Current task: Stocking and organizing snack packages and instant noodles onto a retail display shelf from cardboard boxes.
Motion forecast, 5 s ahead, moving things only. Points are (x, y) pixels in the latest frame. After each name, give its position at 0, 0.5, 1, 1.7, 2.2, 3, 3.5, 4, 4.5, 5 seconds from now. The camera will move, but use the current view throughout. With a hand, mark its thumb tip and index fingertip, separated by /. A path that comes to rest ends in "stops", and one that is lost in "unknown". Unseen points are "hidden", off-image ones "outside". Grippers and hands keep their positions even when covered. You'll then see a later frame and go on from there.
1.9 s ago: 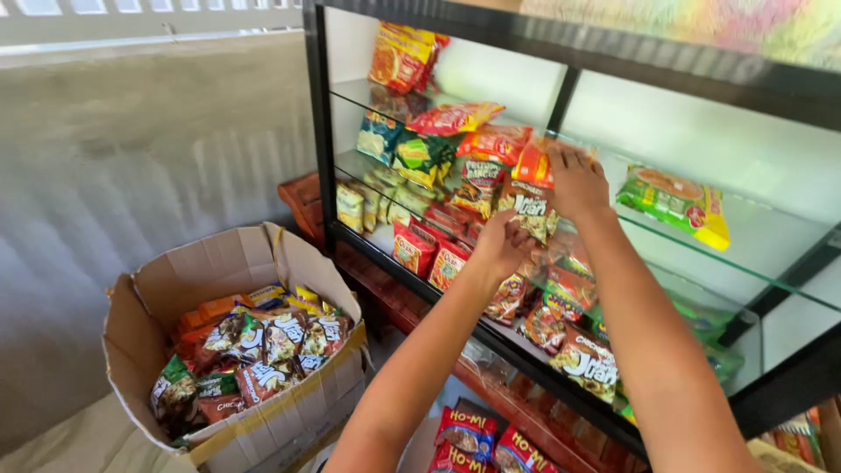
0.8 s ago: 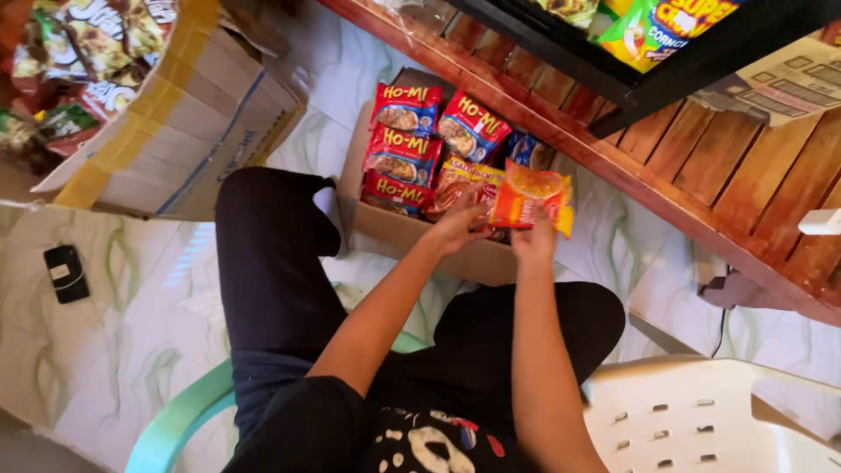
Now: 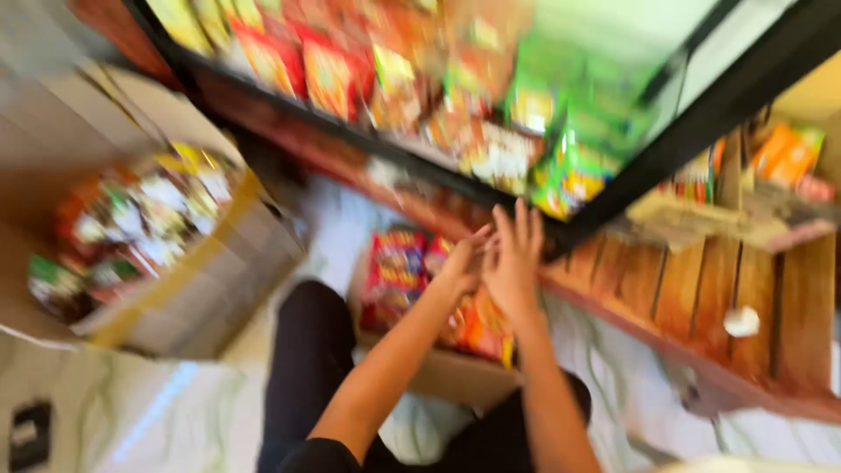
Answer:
green Pancit Canton noodle pack: hidden outside (441, 120) (488, 316) (478, 297) (440, 307) stops
small red noodle pack: outside outside outside outside outside outside outside (326, 2) (462, 306) (455, 304)
left hand: (484, 230)/(495, 222) (472, 60)/(470, 30) (388, 77)/(454, 60) (463, 323)/(459, 302) (448, 338)/(461, 312) (414, 119)/(416, 99) outside (384, 46)/(396, 22) (450, 317)/(446, 296) (437, 313)/(435, 301)
right hand: (495, 243)/(497, 208) outside (445, 203)/(435, 123) (498, 318)/(515, 307) (463, 330)/(474, 310) (408, 135)/(385, 98) outside (409, 131)/(392, 110) (470, 311)/(477, 297) (460, 338)/(457, 315)

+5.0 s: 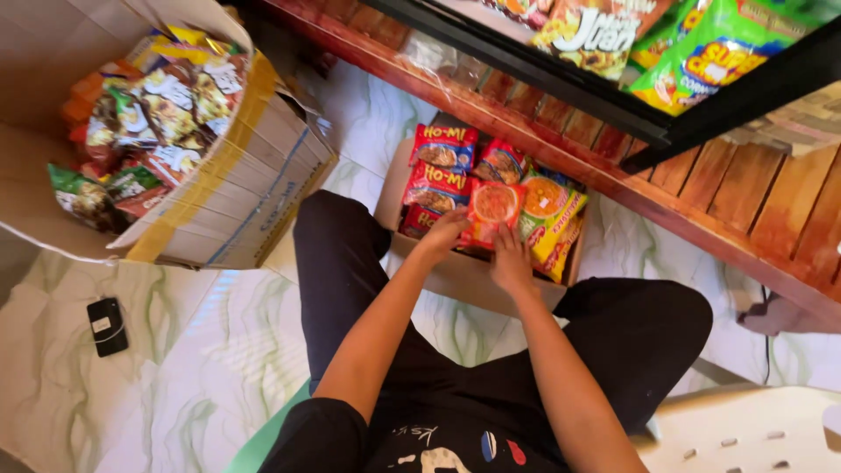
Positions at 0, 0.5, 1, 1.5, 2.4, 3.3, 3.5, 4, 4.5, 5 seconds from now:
small red noodle pack: (493, 214) (374, 289) (374, 289) (374, 289) (374, 289) hidden hidden hidden hidden hidden
red and yellow Pancit Canton pack: outside outside outside outside outside (500, 225) (474, 257) stops
left hand: (471, 222)/(469, 208) outside outside outside outside (469, 193)/(457, 171) (460, 106)/(452, 78) outside outside unknown
right hand: (497, 251)/(495, 226) (373, 41)/outside outside outside outside (525, 238)/(549, 214) (484, 143)/(490, 100) outside outside outside

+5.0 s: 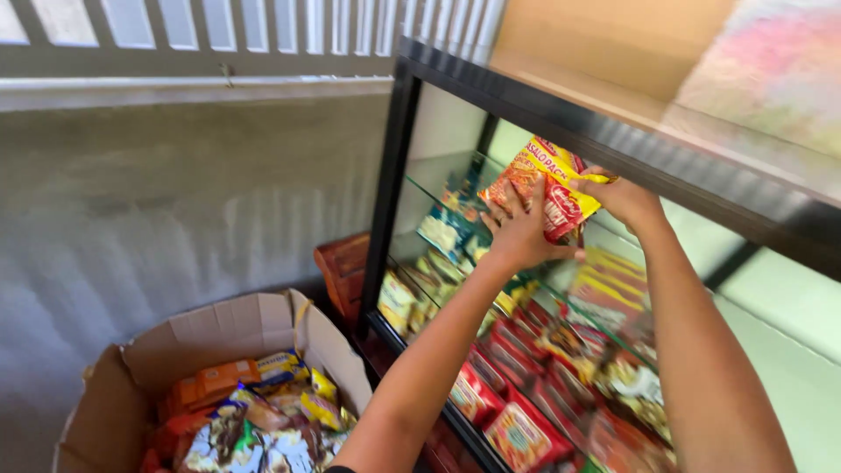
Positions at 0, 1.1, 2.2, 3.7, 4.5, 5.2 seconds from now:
red and yellow Pancit Canton pack: (544, 188) outside outside outside stops
left hand: (580, 257)/(538, 174) outside outside outside outside outside
right hand: (572, 184)/(581, 177) outside outside outside outside outside

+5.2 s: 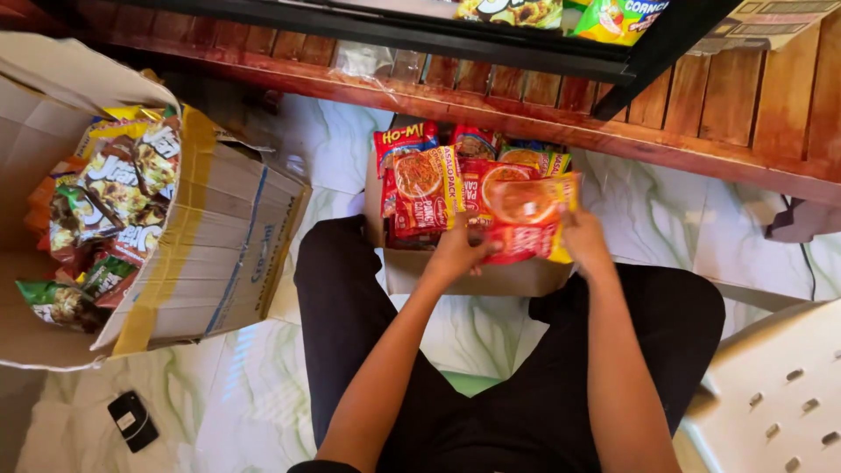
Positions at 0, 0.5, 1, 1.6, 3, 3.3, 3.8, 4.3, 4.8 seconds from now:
red and yellow Pancit Canton pack with sticker: (528, 218) (523, 191) (533, 199) (545, 173) stops
red Xtra Big noodle pack: hidden hidden hidden hidden (464, 184) (468, 180) (515, 198) stops
small cardboard box of noodles: (470, 210) (470, 210) (470, 210) (470, 210) (470, 210) (470, 210) (492, 191) (496, 185) (523, 202)
left hand: (495, 245)/(475, 212) (466, 251)/(479, 220) (466, 254)/(476, 224) outside (452, 181)/(430, 166) (480, 236)/(475, 185) (400, 199)/(372, 185) (409, 217)/(405, 201) (430, 232)/(427, 221)
right hand: (568, 206)/(565, 215) (549, 186)/(569, 167) (493, 236)/(493, 203) outside (504, 214)/(498, 177) (498, 227)/(490, 194) (591, 193)/(612, 172) (586, 221)/(599, 210) (618, 235)/(630, 227)

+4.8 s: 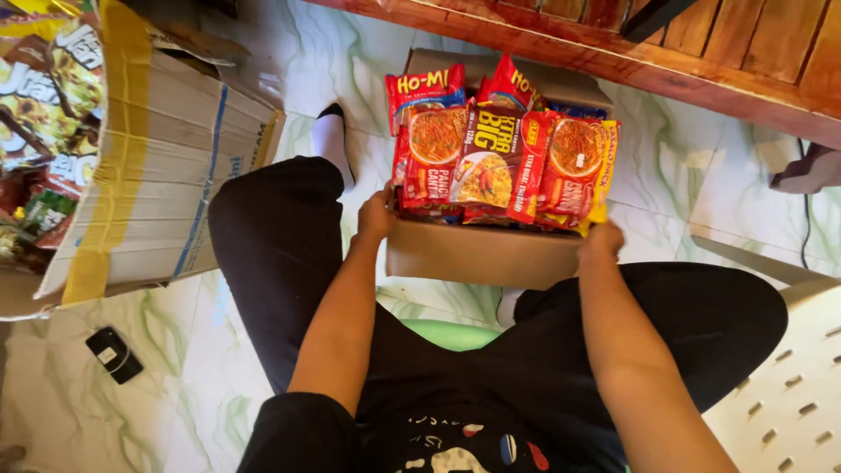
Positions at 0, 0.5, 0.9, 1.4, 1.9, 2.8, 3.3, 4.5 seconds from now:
small cardboard box of noodles: (499, 177) (484, 184) (468, 189) (395, 244) stops
large cardboard box of snacks: (112, 158) (112, 158) (112, 158) (112, 158) (112, 158) (112, 158) (112, 158) (133, 192)
left hand: (395, 203)/(393, 190) (389, 225)/(384, 201) (374, 213)/(370, 201) outside outside outside outside (287, 224)/(290, 222)
right hand: (601, 214)/(615, 205) (458, 185)/(480, 145) (451, 192)/(468, 149) outside outside outside outside (244, 247)/(259, 237)

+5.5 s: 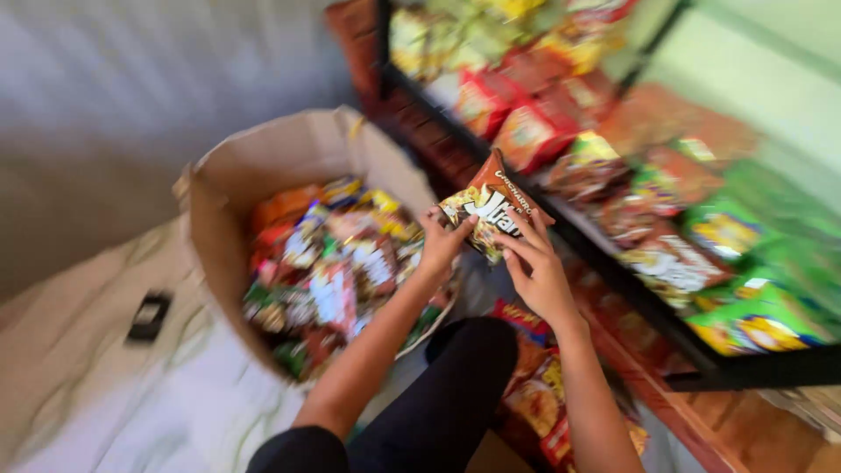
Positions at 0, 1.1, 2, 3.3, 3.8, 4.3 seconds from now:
brown Mang Juan chicharron bag: (494, 208) (356, 313) stops
Pritong Bangus snack bag: (585, 26) hidden (625, 20) (683, 347) (603, 404) (592, 420)
left hand: (471, 217)/(440, 209) (328, 313)/(291, 276) (619, 63)/outside (630, 374)/(641, 308) (567, 373)/(571, 363) (558, 358)/(554, 368)
right hand: (504, 253)/(492, 240) (404, 317)/(387, 309) (645, 46)/(662, 26) (690, 366)/(739, 347) (668, 445)/(651, 427) (646, 454)/(624, 438)

